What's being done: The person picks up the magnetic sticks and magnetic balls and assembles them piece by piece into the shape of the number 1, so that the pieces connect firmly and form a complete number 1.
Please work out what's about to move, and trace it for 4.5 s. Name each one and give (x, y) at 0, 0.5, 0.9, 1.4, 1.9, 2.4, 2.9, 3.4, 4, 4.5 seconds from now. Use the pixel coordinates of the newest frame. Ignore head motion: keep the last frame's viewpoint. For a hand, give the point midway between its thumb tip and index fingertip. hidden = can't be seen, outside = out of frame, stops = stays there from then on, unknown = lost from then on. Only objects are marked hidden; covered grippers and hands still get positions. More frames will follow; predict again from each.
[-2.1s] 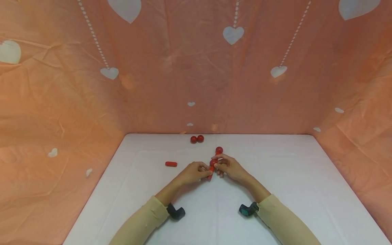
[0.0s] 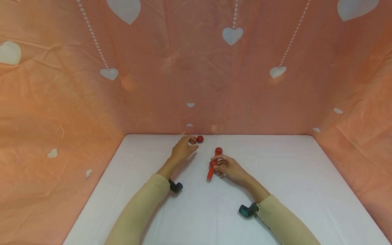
red magnetic ball: (193, 140) (193, 140) (193, 140) (193, 140) (192, 141) (191, 142) (193, 145) (197, 154) (197, 163) (198, 169)
left hand: (194, 144) (192, 139) (193, 139) (192, 140) (191, 141) (190, 141) (192, 146) (195, 155) (196, 164) (196, 171)

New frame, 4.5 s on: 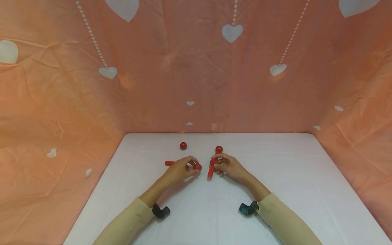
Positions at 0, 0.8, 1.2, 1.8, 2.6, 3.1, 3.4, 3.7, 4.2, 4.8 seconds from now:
red magnetic ball: (198, 167) (199, 179) (202, 181) (205, 182) stops
left hand: (196, 169) (198, 180) (199, 183) (202, 184) (204, 184) (205, 183) (205, 183) (204, 183) (202, 182) (190, 174)

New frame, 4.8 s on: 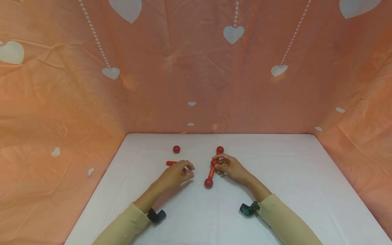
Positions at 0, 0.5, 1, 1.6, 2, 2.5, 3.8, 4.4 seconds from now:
red magnetic stick: (171, 163) (171, 163) (171, 163) (173, 164) (172, 164) (174, 166) (191, 175) (196, 181)
left hand: (191, 174) (181, 167) (175, 165) (171, 165) (171, 166) (172, 168) (191, 179) (195, 185)

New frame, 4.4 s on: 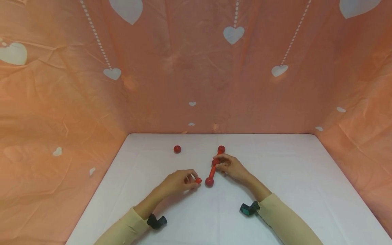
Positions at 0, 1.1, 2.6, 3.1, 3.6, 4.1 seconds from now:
red magnetic stick: (197, 181) (202, 189) (204, 192) stops
left hand: (196, 185) (201, 191) stops

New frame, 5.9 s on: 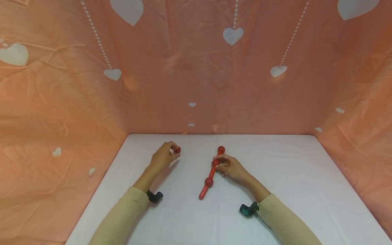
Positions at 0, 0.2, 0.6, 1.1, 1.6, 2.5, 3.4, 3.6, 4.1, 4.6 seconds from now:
red magnetic ball: (177, 150) (177, 150) (177, 149) (177, 150) (176, 150) (176, 154) (181, 166) (183, 169) (187, 177) (189, 183)
left hand: (176, 153) (175, 151) (175, 150) (174, 150) (174, 150) (173, 154) (179, 166) (181, 170) (184, 179) (186, 185)

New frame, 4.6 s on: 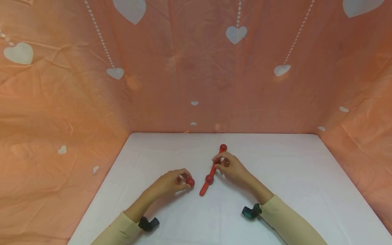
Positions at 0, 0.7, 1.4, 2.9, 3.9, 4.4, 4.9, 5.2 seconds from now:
red magnetic ball: (190, 182) (192, 188) (192, 191) (195, 195) (199, 198) stops
left hand: (188, 184) (190, 189) (189, 192) (192, 197) (196, 200) stops
right hand: (211, 164) (204, 180) (202, 187) (204, 187) (204, 186) (206, 181) (209, 178) (208, 180)

